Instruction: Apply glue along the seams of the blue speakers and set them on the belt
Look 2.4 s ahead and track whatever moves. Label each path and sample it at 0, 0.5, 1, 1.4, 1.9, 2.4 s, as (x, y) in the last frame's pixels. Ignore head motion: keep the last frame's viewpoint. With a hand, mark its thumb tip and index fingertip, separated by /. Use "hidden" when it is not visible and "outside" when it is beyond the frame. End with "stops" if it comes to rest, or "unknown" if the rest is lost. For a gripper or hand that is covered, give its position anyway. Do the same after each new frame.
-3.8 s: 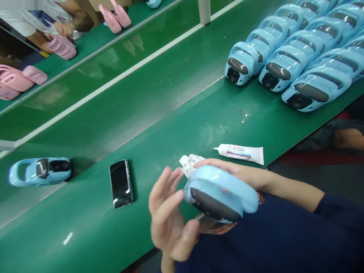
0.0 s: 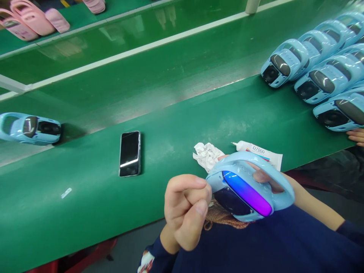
light blue portable speaker: (247, 188) (247, 187) (210, 171) (161, 148) (170, 153) hidden
white glue tube: (260, 153) (260, 153) (260, 153) (266, 157) (287, 131) (315, 127)
left hand: (201, 205)/(204, 186) (221, 166)/(228, 146) (196, 162)/(194, 157) (153, 150)/(146, 145) (165, 154)/(161, 147) unknown
right hand: (251, 179)/(223, 164) (245, 179)/(214, 156) (252, 144)/(239, 142) (258, 147)/(248, 154) (271, 142)/(256, 125) (302, 144)/(273, 129)

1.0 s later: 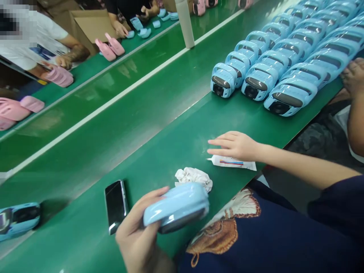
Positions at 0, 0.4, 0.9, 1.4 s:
light blue portable speaker: (177, 207) (141, 194) (152, 194) hidden
white glue tube: (233, 162) (239, 164) (232, 145) (232, 146)
left hand: (160, 206)/(160, 200) (131, 201)/(125, 197) (146, 199)/(141, 192) unknown
right hand: (220, 159)/(208, 161) (229, 157)/(223, 167) (222, 159)/(210, 145) (224, 166)/(208, 155)

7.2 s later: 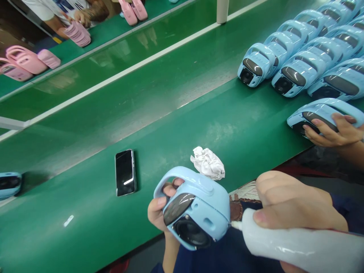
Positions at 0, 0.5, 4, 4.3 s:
light blue portable speaker: (195, 210) (199, 177) hidden hidden
white glue tube: hidden (282, 255) (227, 125) (227, 125)
crumpled white cloth: (208, 163) hidden (194, 165) (192, 162)
left hand: (162, 198)/(168, 197) (180, 187)/(186, 157) unknown

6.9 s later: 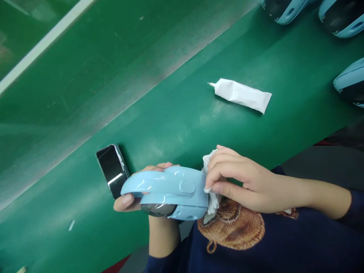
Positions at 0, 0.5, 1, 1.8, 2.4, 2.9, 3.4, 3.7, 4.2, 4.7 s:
light blue portable speaker: hidden (170, 192) (167, 198) (154, 164) (55, 102) (49, 89) stops
crumpled white cloth: (212, 186) (217, 176) (220, 154) (223, 159) stops
right hand: (212, 186)/(210, 195) (227, 181)/(224, 189) (230, 160)/(225, 161) (267, 156)/(259, 154) (262, 152)/(258, 149) (274, 137)/(262, 138) (264, 140)/(255, 140) (262, 143)/(256, 142) (262, 144)/(257, 143) (268, 173)/(258, 170)

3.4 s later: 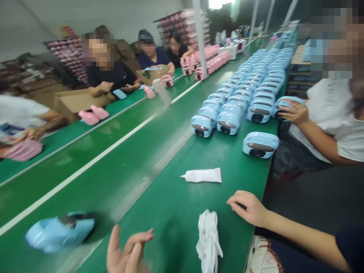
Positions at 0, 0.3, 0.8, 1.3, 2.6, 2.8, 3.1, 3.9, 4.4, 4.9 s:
right hand: (232, 203)/(229, 206) (234, 206)/(231, 207) (235, 207)/(233, 207) (227, 235)/(217, 237) outside outside outside outside outside outside

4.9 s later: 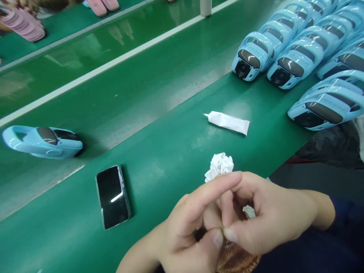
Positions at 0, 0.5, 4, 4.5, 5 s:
left hand: (231, 239)/(240, 177) (225, 235)/(235, 171) (234, 216)/(252, 233) unknown
right hand: (236, 254)/(235, 227) (234, 254)/(233, 224) (233, 233)/(241, 228) (241, 224)/(251, 232) (245, 203)/(251, 207)

